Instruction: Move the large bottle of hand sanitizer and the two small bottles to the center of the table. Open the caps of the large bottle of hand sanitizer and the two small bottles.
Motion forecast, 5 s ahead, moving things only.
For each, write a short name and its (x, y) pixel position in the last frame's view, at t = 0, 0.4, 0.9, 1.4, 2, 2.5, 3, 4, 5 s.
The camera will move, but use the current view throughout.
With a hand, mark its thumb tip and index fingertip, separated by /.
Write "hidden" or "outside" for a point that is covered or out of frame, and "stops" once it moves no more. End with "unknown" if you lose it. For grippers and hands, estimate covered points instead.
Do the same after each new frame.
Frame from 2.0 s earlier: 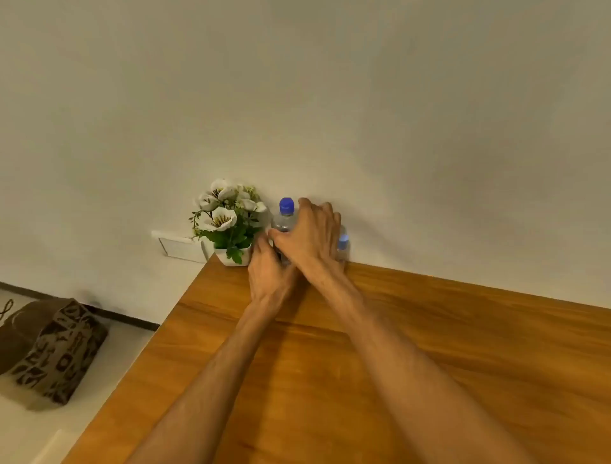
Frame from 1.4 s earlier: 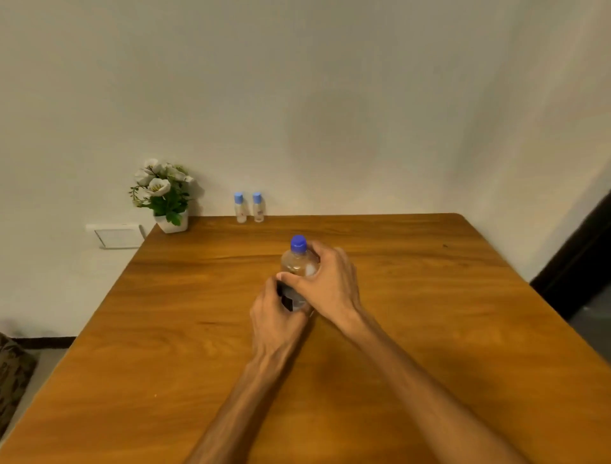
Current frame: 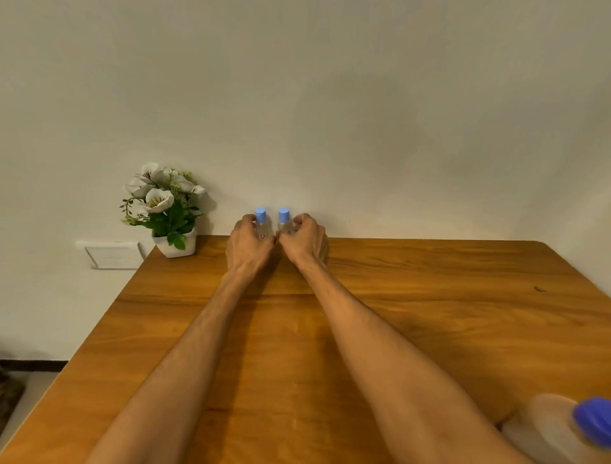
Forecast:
large clear sanitizer bottle: (546, 432) (546, 432) (546, 432) (546, 432) outside outside stops
dark blue cap: (594, 420) (594, 420) (594, 420) (594, 420) outside (514, 454) (515, 460) stops
small clear bottle: (284, 230) (299, 282) outside outside outside outside outside outside outside
small clear bottle: (262, 230) (268, 287) outside outside stops
light blue cap: (284, 215) (299, 261) (370, 460) outside outside outside outside outside (396, 444)
light blue cap: (261, 215) (267, 269) outside outside stops
left hand: (274, 232)/(256, 221) (277, 287)/(269, 280) outside/(277, 462) outside outside outside/(505, 437) outside/(407, 454) outside (431, 448)/(399, 411)
right hand: (282, 233)/(295, 221) (291, 287)/(303, 280) outside/(377, 460) outside outside outside outside outside outside

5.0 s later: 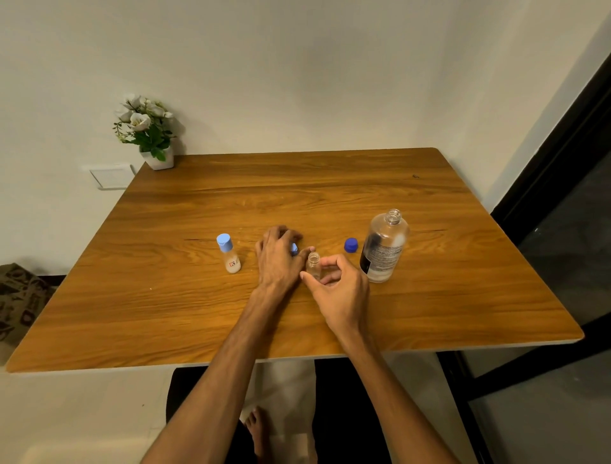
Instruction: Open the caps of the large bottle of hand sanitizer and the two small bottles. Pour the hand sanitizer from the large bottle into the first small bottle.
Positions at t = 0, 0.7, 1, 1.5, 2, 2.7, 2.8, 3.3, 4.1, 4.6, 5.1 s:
large clear sanitizer bottle: (384, 248) (384, 248) (384, 248) (384, 248) (384, 248) (383, 246) (380, 239) (372, 214) (360, 201) (358, 197) (359, 193)
small clear bottle: (314, 267) (313, 271) (313, 271) (313, 271) (313, 271) (312, 270) (309, 268) (305, 250) (298, 258) (295, 260) (295, 262)
small clear bottle: (231, 261) (229, 258) (241, 277) (247, 281) (243, 277) stops
light blue cap: (224, 242) (224, 240) (232, 256) (236, 261) (227, 260) stops
left hand: (311, 247)/(300, 236) (227, 251)/(230, 230) (246, 255)/(236, 256) (245, 256)/(239, 249) (235, 261)/(224, 243) (332, 271)/(315, 248) (329, 269)/(313, 249) (324, 253)/(303, 234) (318, 260)/(297, 237) (316, 262)/(293, 239) (314, 265)/(292, 243)
right hand: (301, 275)/(320, 263) (235, 271)/(236, 245) (239, 282)/(237, 274) (241, 280)/(248, 276) (235, 295)/(261, 260) (363, 247)/(402, 223) (357, 245)/(391, 217) (362, 239)/(375, 180) (357, 222)/(352, 167) (356, 217)/(349, 163) (357, 214)/(349, 160)

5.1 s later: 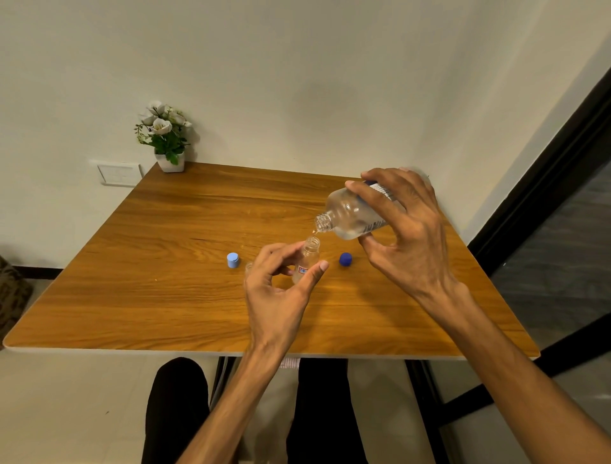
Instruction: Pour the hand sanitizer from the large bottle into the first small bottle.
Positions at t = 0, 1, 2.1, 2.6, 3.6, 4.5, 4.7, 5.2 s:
large clear sanitizer bottle: (366, 208) (366, 206) (367, 206) (366, 205) (363, 218) (362, 220) (362, 221) (363, 246)
small clear bottle: (306, 260) (305, 265) (305, 266) (305, 266) (308, 265) (307, 267) (308, 267) (314, 273)
left hand: (323, 264)/(306, 243) (320, 268)/(303, 247) (321, 270)/(304, 248) (320, 270)/(303, 250) (324, 269)/(308, 249) (323, 273)/(307, 252) (324, 273)/(308, 252) (329, 277)/(315, 257)
right hand: (362, 225)/(362, 180) (365, 223)/(361, 178) (363, 224)/(363, 179) (364, 223)/(362, 177) (362, 235)/(358, 192) (361, 237)/(354, 194) (360, 239)/(356, 196) (357, 267)/(362, 222)

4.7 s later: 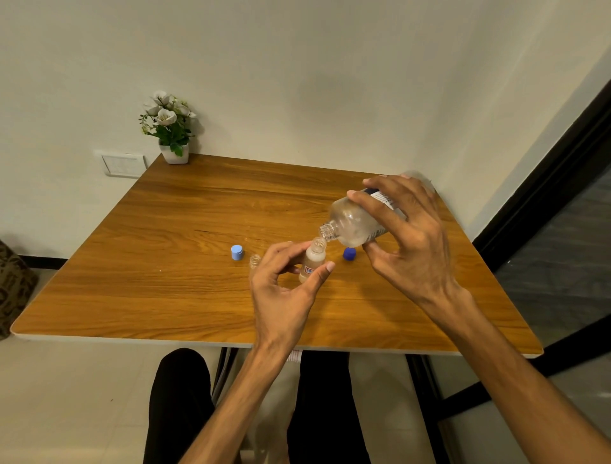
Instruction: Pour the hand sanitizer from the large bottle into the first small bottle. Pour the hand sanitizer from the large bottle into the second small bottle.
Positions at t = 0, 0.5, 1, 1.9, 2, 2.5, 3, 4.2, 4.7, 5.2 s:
large clear sanitizer bottle: (368, 214) (369, 240) (375, 254) (330, 213) (327, 203) (327, 187) (328, 183) (330, 179) stops
small clear bottle: (254, 264) (254, 264) (254, 264) (260, 253) (261, 249) (268, 243) (268, 242) (267, 247) stops
left hand: (329, 266)/(313, 245) (333, 270)/(320, 250) (338, 277)/(318, 252) (279, 254)/(262, 236) (281, 251)/(264, 234) (285, 245)/(267, 230) (284, 245)/(267, 229) (283, 248)/(265, 235) stops
right hand: (366, 233)/(363, 189) (361, 261)/(368, 216) (359, 272)/(379, 228) (323, 234)/(329, 184) (325, 224)/(328, 174) (324, 206)/(321, 160) (326, 202)/(320, 155) (329, 197)/(322, 152) stops

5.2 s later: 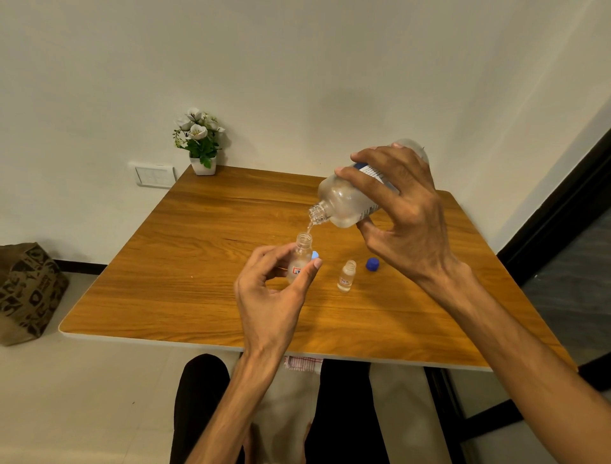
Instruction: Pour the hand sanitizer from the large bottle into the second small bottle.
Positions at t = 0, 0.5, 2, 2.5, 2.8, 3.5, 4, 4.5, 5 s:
large clear sanitizer bottle: (363, 188) (362, 186) (358, 189) (357, 189) (356, 189) (355, 188) (352, 214) (345, 286) (389, 292)
small clear bottle: (300, 258) (299, 260) (299, 258) (298, 258) (297, 259) (298, 258) (300, 261) (288, 277) (286, 280)
left hand: (316, 262)/(300, 246) (316, 262)/(299, 247) (316, 262)/(300, 246) (315, 262)/(300, 247) (315, 262)/(299, 246) (315, 261)/(299, 247) (316, 265)/(299, 250) (301, 279)/(286, 267) (317, 271)/(292, 246)
right hand: (361, 205)/(355, 163) (358, 202)/(353, 162) (352, 204)/(343, 168) (351, 205)/(342, 169) (350, 205)/(340, 169) (349, 203)/(338, 170) (352, 232)/(347, 187) (325, 298)/(356, 262) (368, 295)/(400, 267)

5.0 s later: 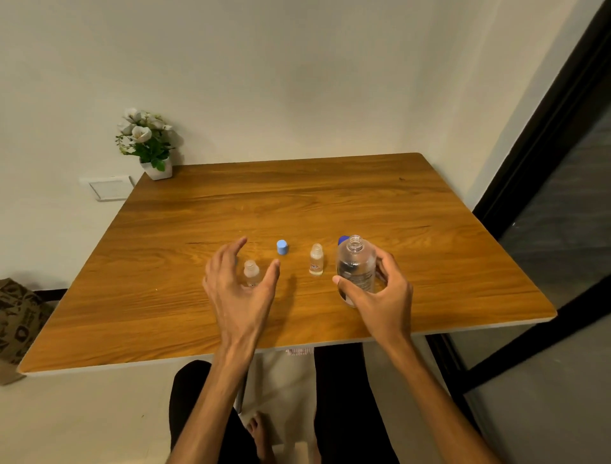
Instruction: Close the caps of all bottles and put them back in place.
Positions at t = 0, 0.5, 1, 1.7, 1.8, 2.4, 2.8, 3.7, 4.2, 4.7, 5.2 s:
large clear sanitizer bottle: (356, 271) (400, 254) (401, 252) (403, 256) (403, 257) (401, 259) (401, 258) (399, 253) stops
dark blue cap: (343, 240) (351, 235) (359, 230) (409, 218) stops
small clear bottle: (316, 260) (316, 260) (316, 260) (316, 260) (316, 260) (316, 260) (316, 260) (319, 259) (325, 268) stops
light blue cap: (283, 247) (283, 247) (283, 247) (283, 247) (283, 247) (283, 247) (283, 247) (307, 247) (323, 247) (324, 250) (321, 254)
left hand: (276, 263)/(248, 241) (353, 243)/(345, 235) (365, 231)/(358, 223) (419, 221)/(416, 205) (415, 223)/(419, 205) (422, 223)/(426, 215) (417, 223)/(424, 211) (292, 244)/(287, 239) (333, 246)/(324, 242) (329, 255)/(333, 244) (317, 261)/(328, 263)
right hand: (334, 278)/(363, 243) (379, 260)/(410, 230) (380, 260)/(412, 231) (380, 264)/(406, 234) (380, 265)/(404, 236) (380, 268)/(402, 241) (379, 271)/(401, 242) (305, 269)/(323, 240) (313, 270)/(322, 258) (318, 268)/(323, 262) (316, 273)/(322, 260)

